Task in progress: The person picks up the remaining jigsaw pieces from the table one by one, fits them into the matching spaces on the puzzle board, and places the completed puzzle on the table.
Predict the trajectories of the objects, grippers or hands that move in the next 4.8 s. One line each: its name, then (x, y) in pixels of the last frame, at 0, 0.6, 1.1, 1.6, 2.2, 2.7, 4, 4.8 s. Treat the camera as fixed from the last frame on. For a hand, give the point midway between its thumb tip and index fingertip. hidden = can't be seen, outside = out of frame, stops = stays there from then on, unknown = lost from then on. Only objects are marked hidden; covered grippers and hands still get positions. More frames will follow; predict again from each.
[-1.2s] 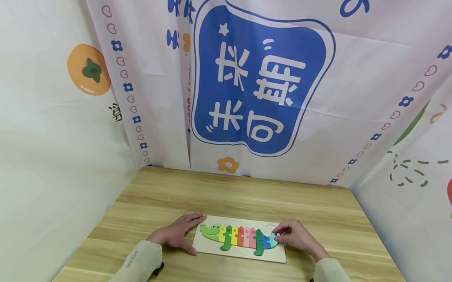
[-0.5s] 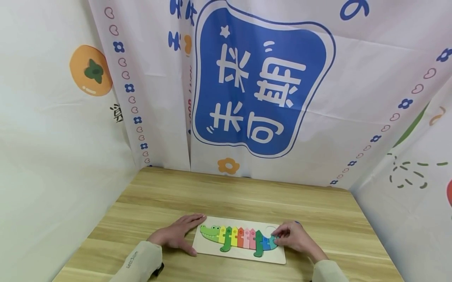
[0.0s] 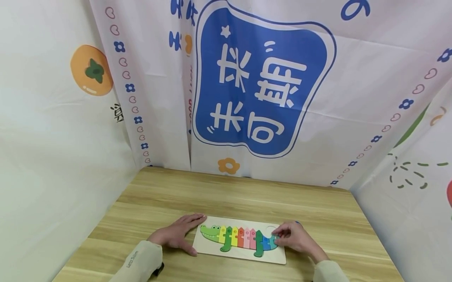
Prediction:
dark blue tail puzzle piece: hidden (296, 226) (296, 231) (296, 230) (290, 219) (289, 217) (277, 229) (274, 230)
right hand: (267, 238) (293, 228) (288, 232) (289, 231) (285, 216) (284, 215) (272, 227) (269, 229)

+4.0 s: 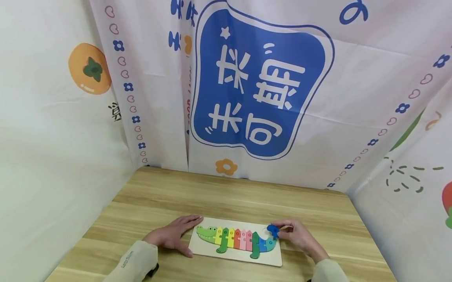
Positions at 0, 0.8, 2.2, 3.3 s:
right hand: (269, 228) (266, 230) (264, 232) (267, 241)

